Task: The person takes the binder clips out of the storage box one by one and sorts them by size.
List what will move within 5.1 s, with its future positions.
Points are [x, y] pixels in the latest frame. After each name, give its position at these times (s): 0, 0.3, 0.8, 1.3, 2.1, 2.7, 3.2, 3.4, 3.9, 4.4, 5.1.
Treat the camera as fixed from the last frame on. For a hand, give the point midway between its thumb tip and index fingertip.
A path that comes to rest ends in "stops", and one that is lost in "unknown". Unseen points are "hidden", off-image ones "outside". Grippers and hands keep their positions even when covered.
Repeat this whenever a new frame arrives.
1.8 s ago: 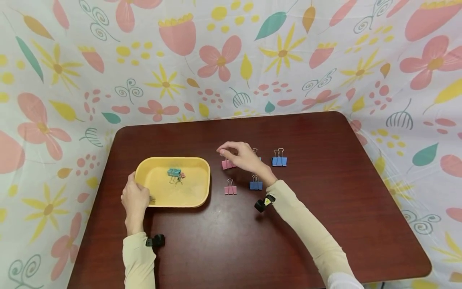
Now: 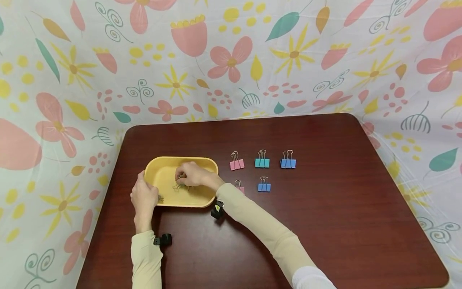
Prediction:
medium teal binder clip: hidden [177, 184] [182, 182] [192, 172] [221, 167] [248, 170] [268, 175] [275, 177] [286, 184] stops
right hand: [184, 182] [187, 184] [189, 175] [197, 163] [226, 155] [252, 159] [272, 165] [279, 167] [291, 173] [295, 175] [291, 162]

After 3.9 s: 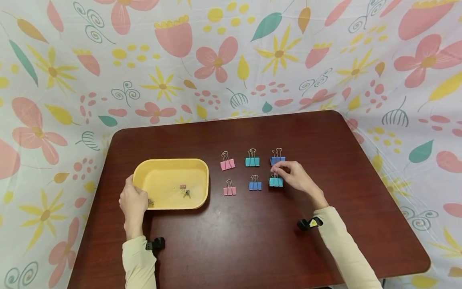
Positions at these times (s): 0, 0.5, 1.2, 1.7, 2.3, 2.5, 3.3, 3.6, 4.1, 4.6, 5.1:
small teal binder clip: [187, 193] [187, 193] [187, 193] [187, 193] [187, 193] [187, 193] hidden hidden hidden [180, 183] [184, 180]
right hand: [280, 171] [284, 172] [279, 160] [255, 157] [219, 163] [206, 167] [188, 197] [194, 199] [192, 194] [189, 184] [191, 175]

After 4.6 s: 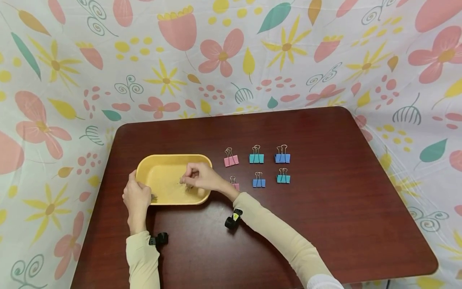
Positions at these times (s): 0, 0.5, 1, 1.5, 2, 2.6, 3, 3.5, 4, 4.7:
small teal binder clip: [183, 180] [187, 177] [218, 182] [234, 204] stops
right hand: [192, 181] [194, 172] [225, 177] [242, 199] [241, 200] [241, 194] [230, 185] [207, 172] [186, 177] [188, 191]

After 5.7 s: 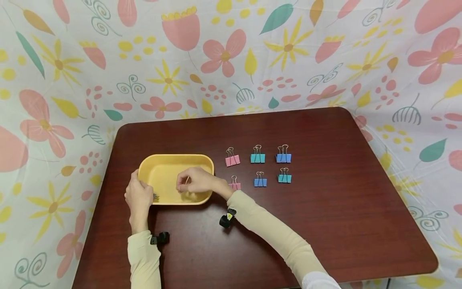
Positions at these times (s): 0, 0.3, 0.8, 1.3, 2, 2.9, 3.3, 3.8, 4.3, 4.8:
small pink binder clip: hidden [191, 179] [223, 172] [243, 178] [256, 194] [260, 200] stops
right hand: [186, 190] [198, 179] [230, 170] [251, 177] [264, 193] [268, 195] [251, 179] [204, 174] [172, 181] [162, 199]

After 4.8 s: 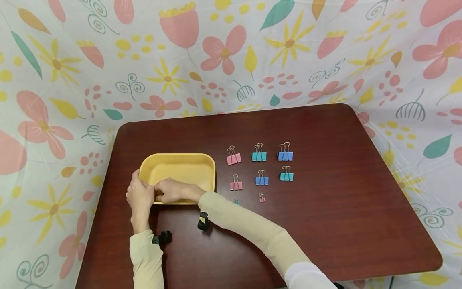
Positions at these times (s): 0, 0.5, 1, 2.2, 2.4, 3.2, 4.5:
small blue binder clip: [158, 198] [163, 198] [169, 199] [200, 177] [207, 175] [238, 171] [283, 193]
right hand: [163, 198] [166, 201] [177, 198] [208, 175] [214, 172] [244, 166] [289, 187]

